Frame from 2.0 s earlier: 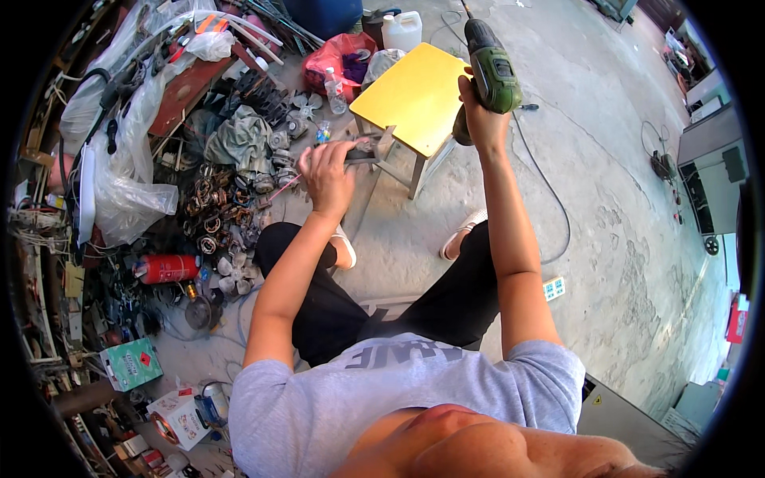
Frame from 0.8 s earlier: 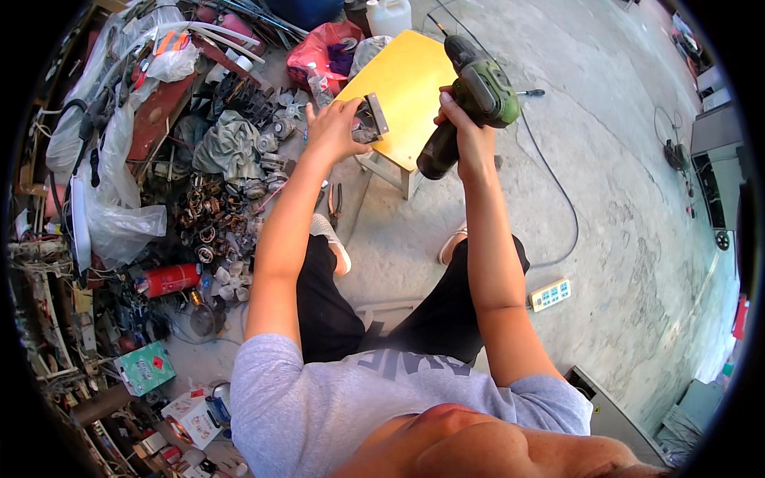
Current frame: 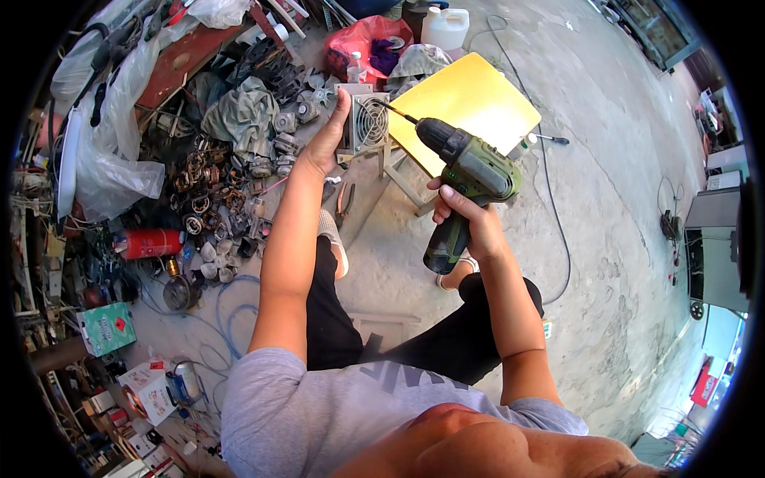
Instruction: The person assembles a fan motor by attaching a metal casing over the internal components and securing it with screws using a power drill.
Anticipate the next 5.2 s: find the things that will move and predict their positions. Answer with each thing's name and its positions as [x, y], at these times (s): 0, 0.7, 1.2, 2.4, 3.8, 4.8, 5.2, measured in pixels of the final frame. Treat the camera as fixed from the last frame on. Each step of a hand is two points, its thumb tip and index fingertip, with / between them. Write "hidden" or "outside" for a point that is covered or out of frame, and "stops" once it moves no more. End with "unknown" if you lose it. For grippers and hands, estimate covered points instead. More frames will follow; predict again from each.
green cordless drill: [475, 167] [468, 171] [460, 173] [446, 181] [456, 178] [458, 180] [462, 173]
cooling fan with metal casing: [368, 122] [356, 113] [354, 113] hidden [359, 119] [367, 128] [364, 128]
left hand: [341, 88]/[376, 101] [327, 79]/[355, 84] [314, 80]/[348, 84] unknown
right hand: [443, 188]/[436, 187] [435, 191]/[436, 191] [431, 192]/[436, 181] [420, 196]/[425, 183] [422, 192]/[427, 174] [423, 199]/[422, 188] [431, 196]/[420, 197]

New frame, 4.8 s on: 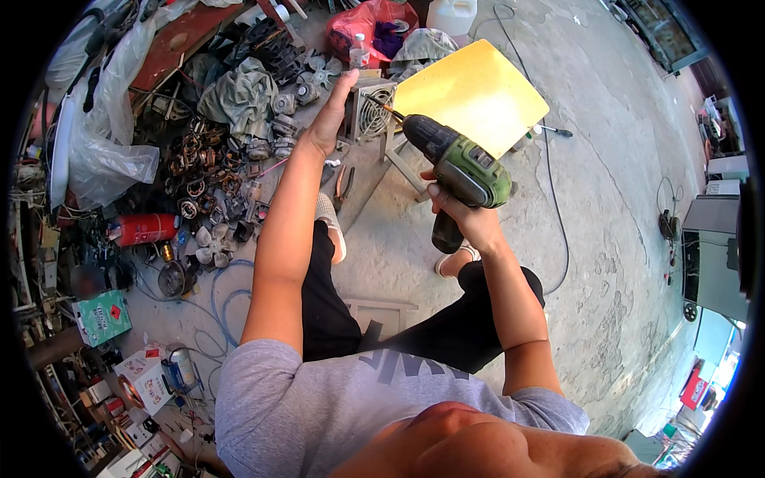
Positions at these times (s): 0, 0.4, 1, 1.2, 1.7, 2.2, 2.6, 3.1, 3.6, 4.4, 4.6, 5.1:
green cordless drill: [467, 168] [472, 161] [469, 168] [471, 169] [470, 170] [472, 171] [473, 173] [498, 157] [491, 154] [481, 129] [463, 125] [454, 122]
cooling fan with metal casing: [373, 111] [369, 111] [370, 110] [370, 112] [368, 113] [370, 113] [371, 116] [373, 118] [380, 124] [357, 109] [362, 111] [375, 127]
left hand: [352, 70]/[376, 78] [358, 82]/[372, 87] [366, 86]/[376, 90] [365, 87]/[374, 90] [362, 89]/[370, 92] [361, 89]/[374, 96] [367, 93]/[378, 95] [350, 80]/[366, 82] [357, 81]/[370, 86] [323, 70]/[369, 87] [342, 75]/[371, 92] [371, 96]/[382, 102]
right hand: [430, 187]/[429, 175] [439, 183]/[426, 184] [431, 188]/[429, 193] [432, 189]/[433, 195] [432, 191]/[435, 197] [434, 193]/[435, 198] [436, 195]/[438, 198] [471, 180]/[466, 183] [479, 177]/[473, 183] [477, 157]/[491, 136] [472, 153]/[494, 125] [434, 130]/[454, 101]

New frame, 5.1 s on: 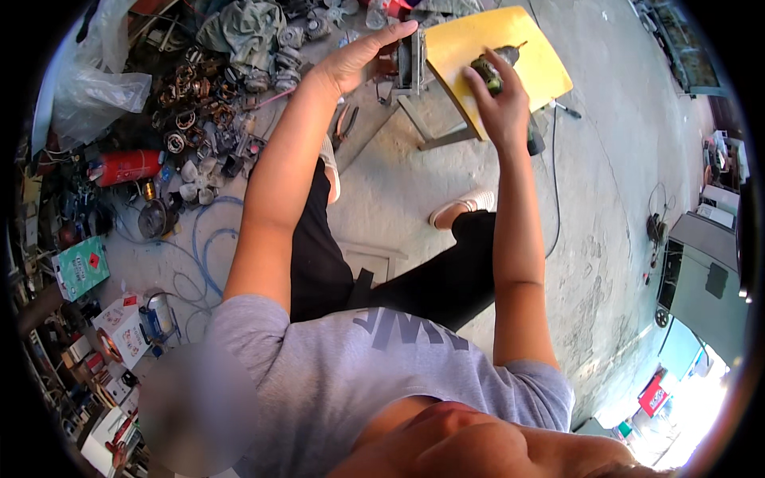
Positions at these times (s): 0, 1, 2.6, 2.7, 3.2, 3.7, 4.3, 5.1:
cooling fan with metal casing: [405, 62] [518, 88] [525, 101] [528, 105] [534, 104] [559, 113] [566, 115] [523, 73]
black and orange pliers: [343, 127] [343, 127] [343, 127] [343, 127] [343, 127] [343, 127] [353, 112] [346, 99]
left hand: [409, 29]/[415, 40] [329, 135]/[325, 128] [315, 189]/[310, 192] [315, 192]/[311, 195] [434, 198]/[436, 192] [379, 178]/[373, 174] [349, 140]/[342, 132] [332, 91]/[326, 103]
right hand: [464, 77]/[488, 54] [566, 91]/[499, 60] [576, 101]/[509, 70] [572, 98]/[509, 70] [579, 102]/[507, 77] [597, 123]/[526, 80] [574, 118]/[540, 86] [568, 90]/[515, 51]

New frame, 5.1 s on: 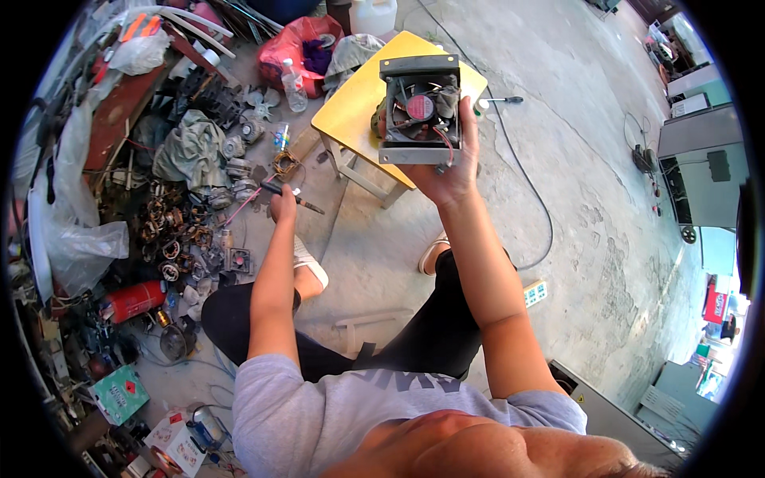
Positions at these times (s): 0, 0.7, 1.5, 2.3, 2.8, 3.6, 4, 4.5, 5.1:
cooling fan with metal casing: [420, 109] [408, 111] [421, 91] [395, 133] [415, 116] [407, 122] [406, 129] [393, 133] [389, 135]
black and orange pliers: [290, 197] [237, 145] [347, 120] [340, 168] [338, 161] [351, 157] [344, 152] [338, 157] [332, 160]
left hand: [286, 184]/[286, 196] [229, 136]/[240, 133] [335, 141]/[365, 125] [351, 174]/[365, 174] [330, 200]/[352, 157] [337, 207]/[364, 154] [322, 205]/[347, 156] [318, 198]/[343, 162] [309, 202]/[337, 171]
right hand: [470, 100]/[404, 90] [459, 99]/[393, 95] [463, 87]/[403, 72] [440, 112]/[391, 103] [437, 97]/[409, 101] [412, 104]/[398, 114] [409, 112]/[401, 127] [395, 116]/[396, 126] [388, 130]/[399, 117]

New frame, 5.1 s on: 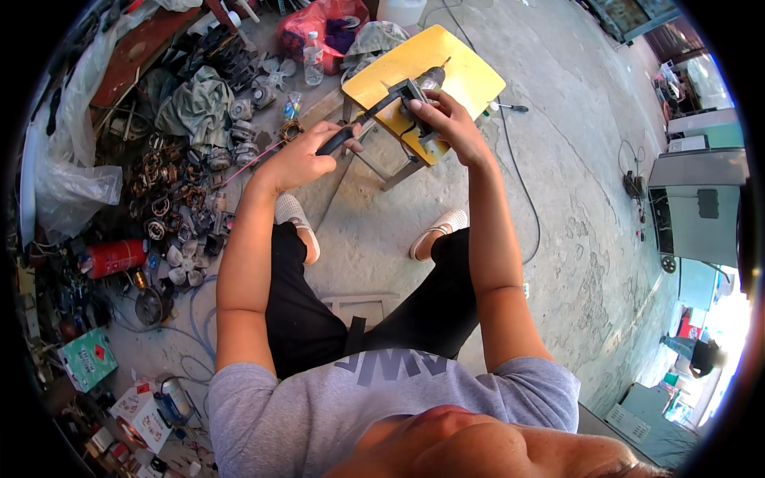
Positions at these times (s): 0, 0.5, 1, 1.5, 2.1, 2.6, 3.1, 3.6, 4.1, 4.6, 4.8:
green cordless drill: [423, 88] [423, 88] [423, 88] [423, 88] [438, 97] [507, 127] [540, 137] [541, 153] [538, 147] stops
cooling fan with metal casing: [414, 110] [409, 115] [405, 117] [404, 118] [354, 63] [345, 70] [381, 77] [376, 88] stops
black and orange pliers: [356, 124] [350, 128] [350, 129] [345, 130] [303, 98] [303, 100] [333, 92] [328, 108] stops
left hand: [327, 162]/[358, 136] [316, 167]/[349, 134] [344, 153]/[341, 139] [342, 152]/[336, 139] [307, 108]/[296, 97] [297, 115]/[291, 93] [318, 110]/[320, 80] [307, 117]/[311, 91] stops
right hand: [415, 104]/[421, 98] [409, 112]/[414, 100] [403, 118]/[414, 101] [418, 103]/[422, 90] [424, 123]/[453, 103] [453, 130]/[445, 128] [485, 143]/[474, 145] [484, 166]/[476, 167] [482, 162]/[473, 165] [483, 161]/[473, 164] [486, 156]/[474, 161]

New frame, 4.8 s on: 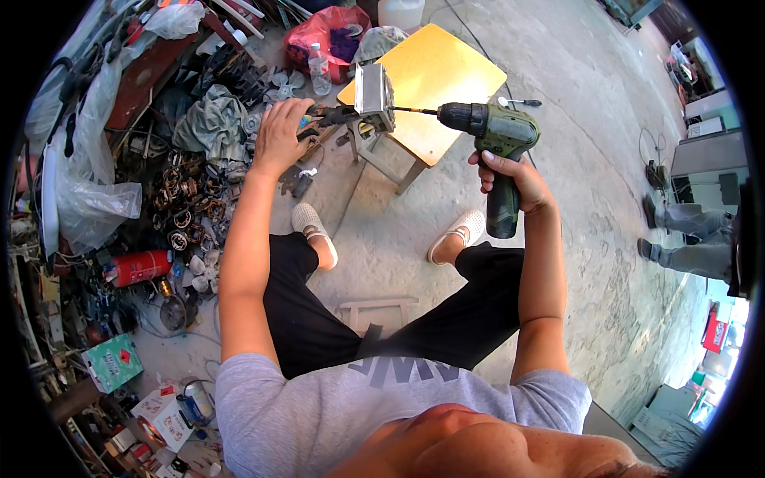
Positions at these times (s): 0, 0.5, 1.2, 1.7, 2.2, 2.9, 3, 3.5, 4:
green cordless drill: [504, 129] [504, 121] [502, 116] [504, 111] [507, 111] [513, 115] [515, 114] [523, 117] [527, 115]
cooling fan with metal casing: [374, 97] [377, 94] [377, 93] [378, 91] [381, 92] [391, 91] [392, 90] [402, 86] [410, 102]
black and orange pliers: [327, 118] [327, 109] [326, 109] [326, 107] [329, 106] [333, 105] [333, 105] [340, 103] [337, 100]
left hand: [307, 130]/[310, 101] [304, 124]/[313, 92] [301, 120]/[311, 91] [299, 119]/[310, 89] [300, 118]/[311, 89] [303, 118]/[312, 89] [303, 119]/[311, 89] [309, 122]/[315, 92] [307, 120]/[326, 84]
right hand: [484, 152]/[474, 158] [489, 140]/[482, 148] [486, 140]/[479, 149] [486, 135]/[483, 143] [489, 136]/[486, 143] [497, 136]/[486, 141] [500, 138]/[487, 141] [507, 138]/[495, 144] [511, 134]/[499, 140]

